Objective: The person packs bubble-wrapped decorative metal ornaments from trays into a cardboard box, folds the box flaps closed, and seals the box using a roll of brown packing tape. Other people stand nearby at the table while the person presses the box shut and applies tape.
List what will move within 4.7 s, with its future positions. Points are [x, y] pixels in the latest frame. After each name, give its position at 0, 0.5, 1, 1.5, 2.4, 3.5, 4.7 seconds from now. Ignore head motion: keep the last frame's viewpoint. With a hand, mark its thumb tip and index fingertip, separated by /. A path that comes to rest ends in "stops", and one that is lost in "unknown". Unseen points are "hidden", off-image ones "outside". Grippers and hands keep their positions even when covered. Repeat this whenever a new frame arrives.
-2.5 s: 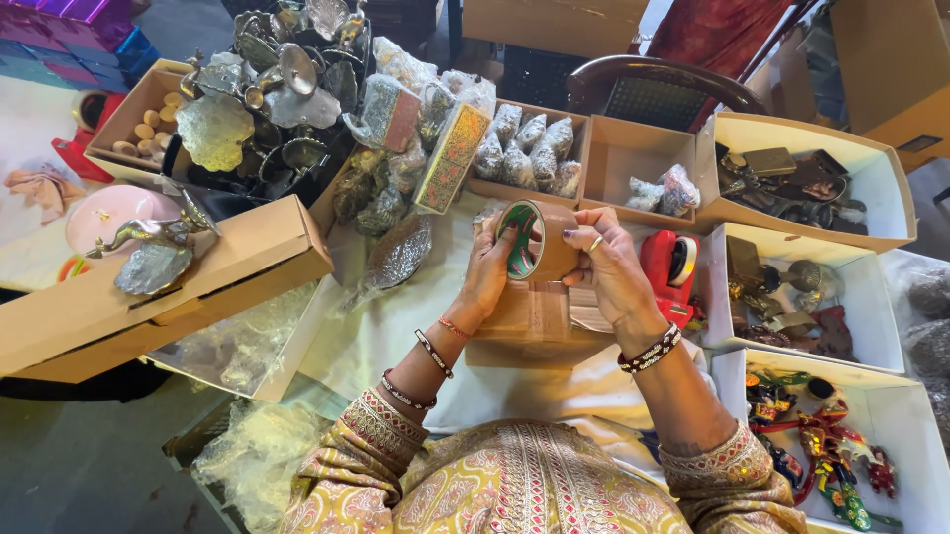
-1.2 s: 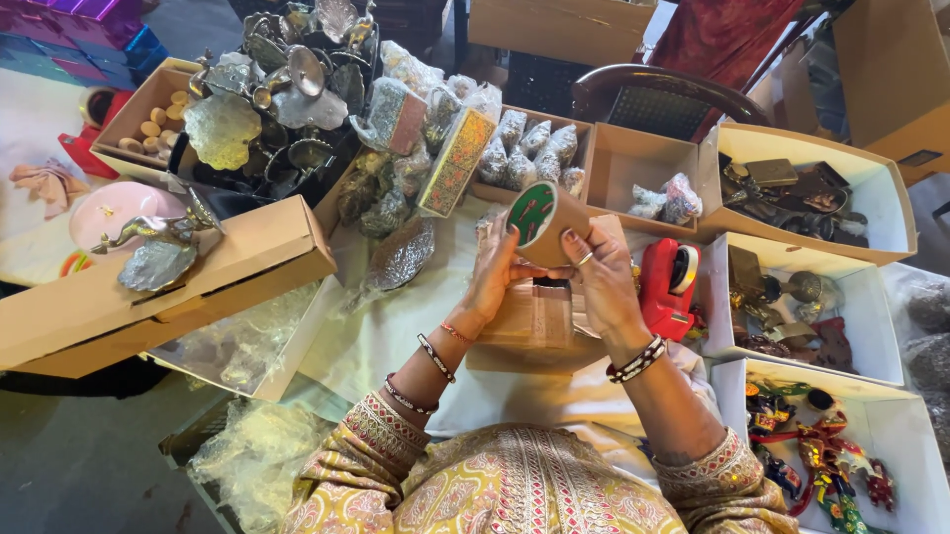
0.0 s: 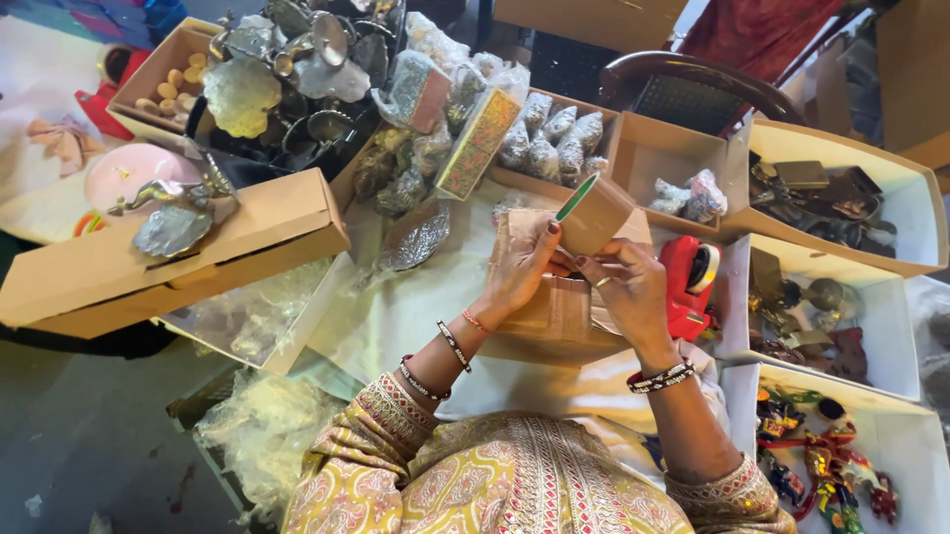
roll of brown packing tape: [594, 215] [604, 219] [594, 228] [590, 223] [591, 229] [580, 228] [588, 246]
left hand: [555, 227]/[571, 235] [562, 236]/[574, 229] [566, 241]/[576, 242] [567, 243]/[566, 216] [572, 241]/[559, 223] [550, 225]/[543, 200] [559, 248]/[561, 246]
right hand: [583, 261]/[589, 253] [619, 239]/[610, 238] [599, 254]/[598, 257] [581, 268]/[590, 257] [612, 263]/[624, 251] [610, 259]/[623, 234] [586, 277]/[603, 248]

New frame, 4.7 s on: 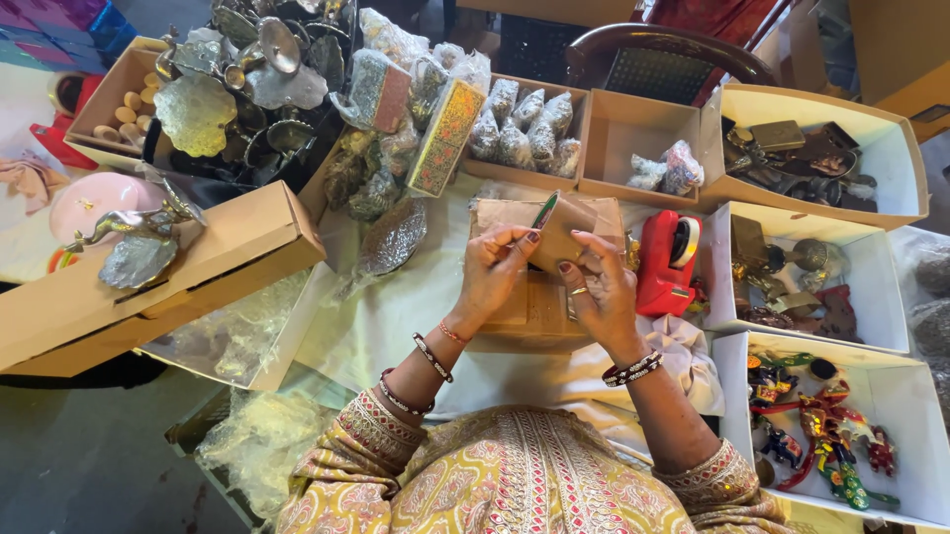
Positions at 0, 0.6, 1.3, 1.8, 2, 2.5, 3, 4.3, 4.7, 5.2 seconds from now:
roll of brown packing tape: [563, 233] [552, 228] [566, 231] [570, 235] [568, 234] [563, 237] [565, 241] [610, 350] stops
left hand: [534, 238]/[536, 236] [525, 228]/[533, 228] [527, 230]/[532, 213] [558, 255]/[540, 210] [550, 241]/[533, 208] [542, 232]/[530, 212] [541, 225]/[534, 213] [538, 234]/[536, 209] [529, 235]/[526, 211] [555, 251]/[555, 229]
right hand: [564, 265]/[578, 235] [567, 264]/[566, 255] [555, 271]/[561, 255] [554, 273]/[559, 257] [571, 267]/[577, 258] [596, 217]/[591, 204] [603, 210]/[593, 205] [633, 240]/[647, 208] [555, 270]/[560, 223] [604, 329]/[608, 321]

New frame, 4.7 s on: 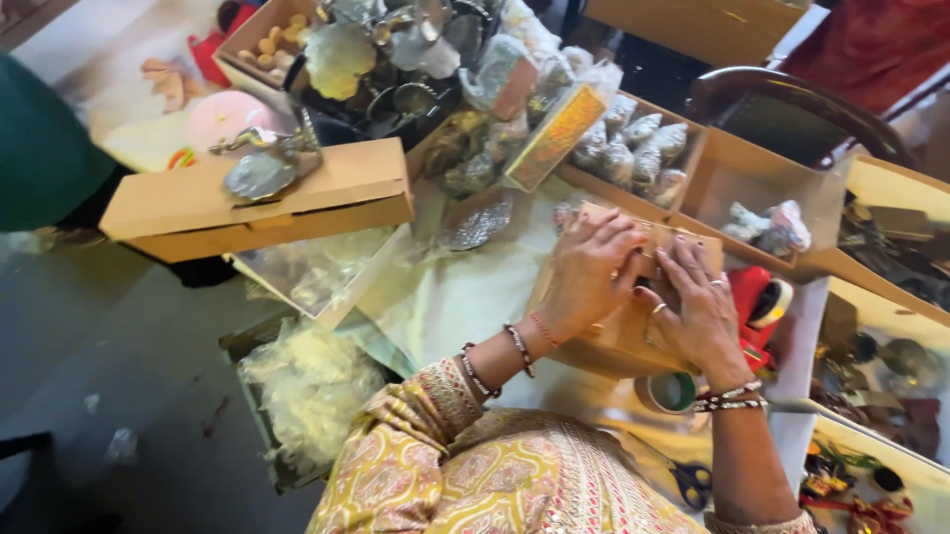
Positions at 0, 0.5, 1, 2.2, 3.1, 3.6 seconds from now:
roll of brown packing tape: [668, 390] [662, 395] [776, 354] [677, 262] [672, 219] [666, 227]
left hand: [633, 254]/[638, 229] [650, 278]/[656, 256] [659, 281]/[663, 252] [632, 244]/[638, 229] [608, 221]/[597, 188] [604, 213]/[617, 201]
right hand: [642, 297]/[661, 251] [664, 370]/[670, 364] [750, 371]/[758, 352] [693, 266]/[664, 260] [695, 248]/[718, 230] [672, 249]/[692, 223]

